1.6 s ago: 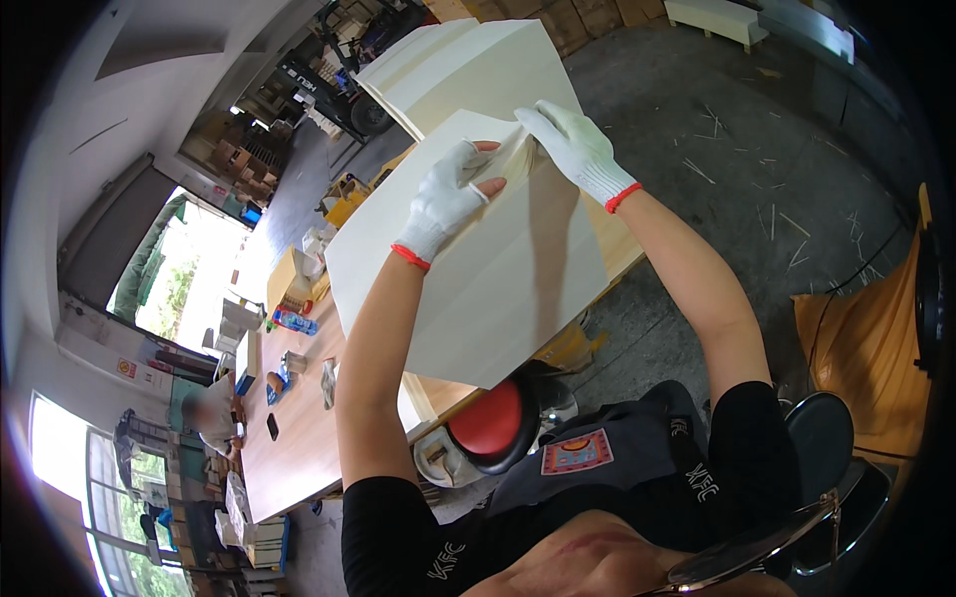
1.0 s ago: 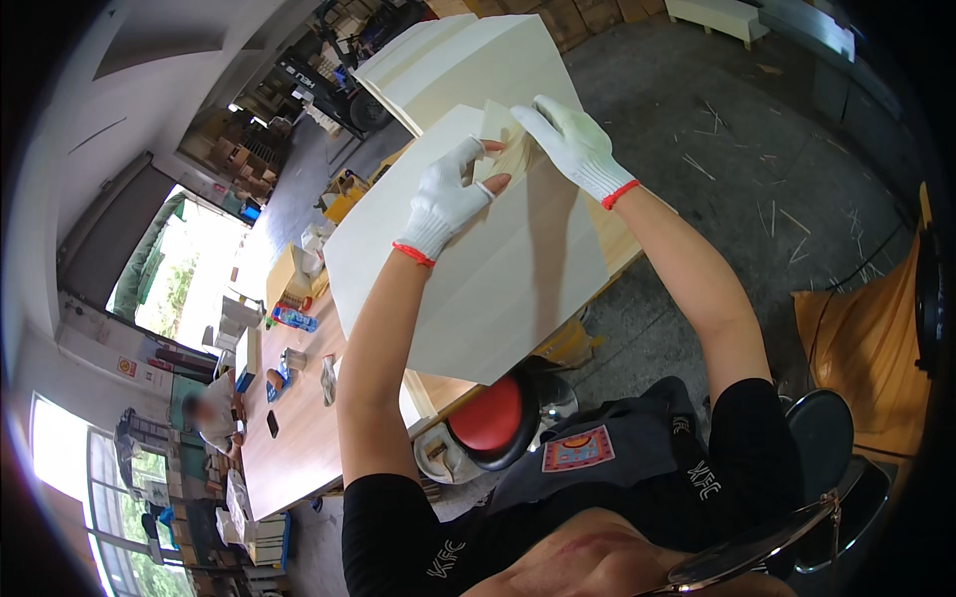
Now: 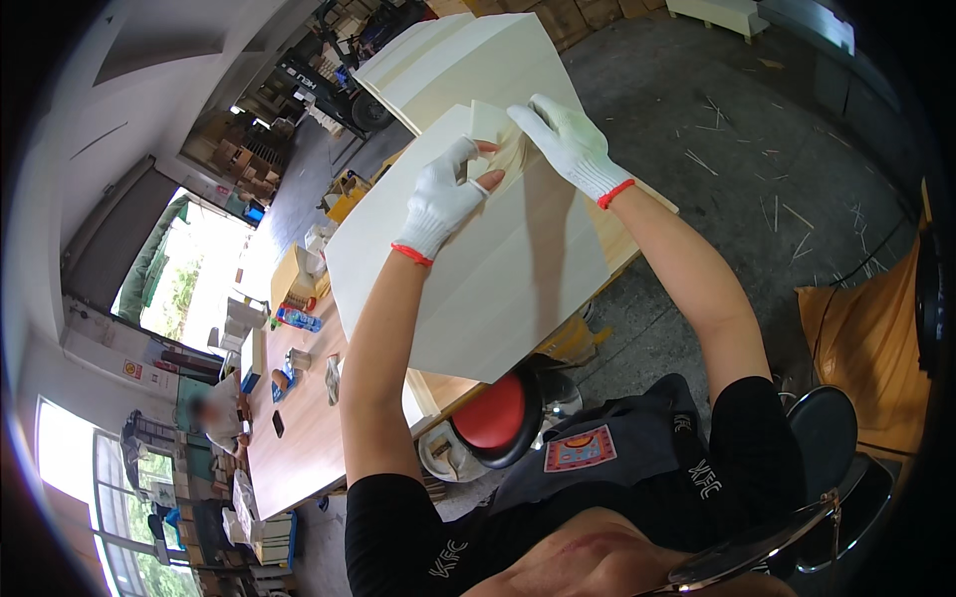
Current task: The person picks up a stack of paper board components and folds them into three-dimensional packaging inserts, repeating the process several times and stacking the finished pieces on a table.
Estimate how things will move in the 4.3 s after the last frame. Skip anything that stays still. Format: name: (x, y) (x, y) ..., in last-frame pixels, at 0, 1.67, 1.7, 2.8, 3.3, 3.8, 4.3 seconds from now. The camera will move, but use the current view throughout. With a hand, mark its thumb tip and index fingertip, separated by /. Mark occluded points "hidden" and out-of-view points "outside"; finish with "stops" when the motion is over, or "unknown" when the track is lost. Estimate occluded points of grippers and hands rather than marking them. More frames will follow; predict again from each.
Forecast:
left hand: (499, 179)/(491, 155) (500, 177)/(491, 155) (501, 177)/(492, 155) (486, 173)/(485, 138) (472, 159)/(486, 147) (498, 179)/(486, 150) (481, 162)/(486, 143)
right hand: (515, 112)/(539, 129) (513, 113)/(541, 131) (513, 112)/(541, 131) (518, 108)/(544, 131) (497, 123)/(519, 122) (512, 110)/(532, 129) (512, 111)/(533, 132)

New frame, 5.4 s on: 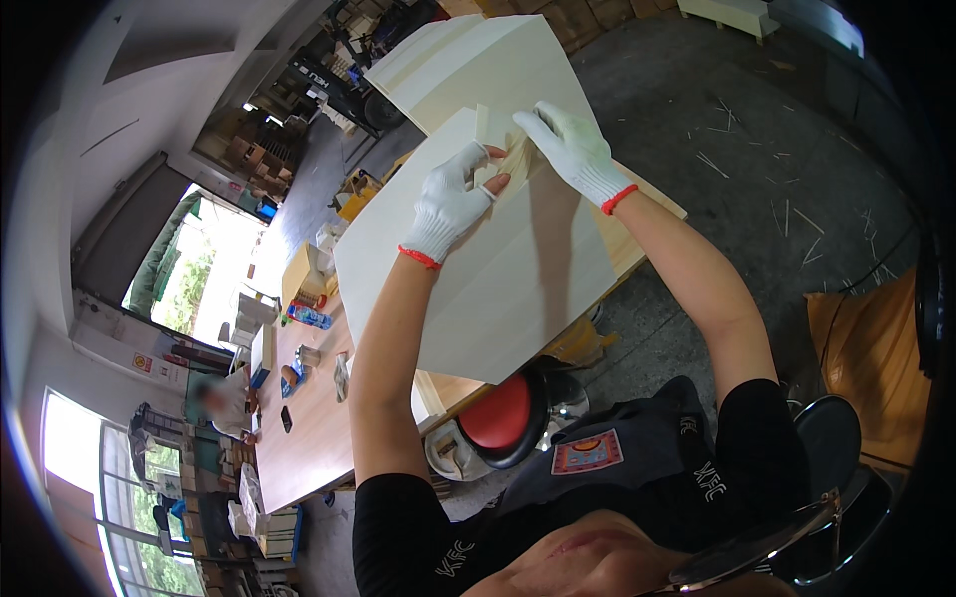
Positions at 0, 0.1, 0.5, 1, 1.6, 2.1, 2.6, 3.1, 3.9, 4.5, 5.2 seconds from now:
right hand: (519, 116)/(542, 137) (518, 115)/(542, 137) (517, 117)/(543, 137) (517, 118)/(544, 139) (517, 118)/(542, 139) (518, 120)/(545, 138) (531, 146)/(554, 134) (519, 115)/(538, 133) stops

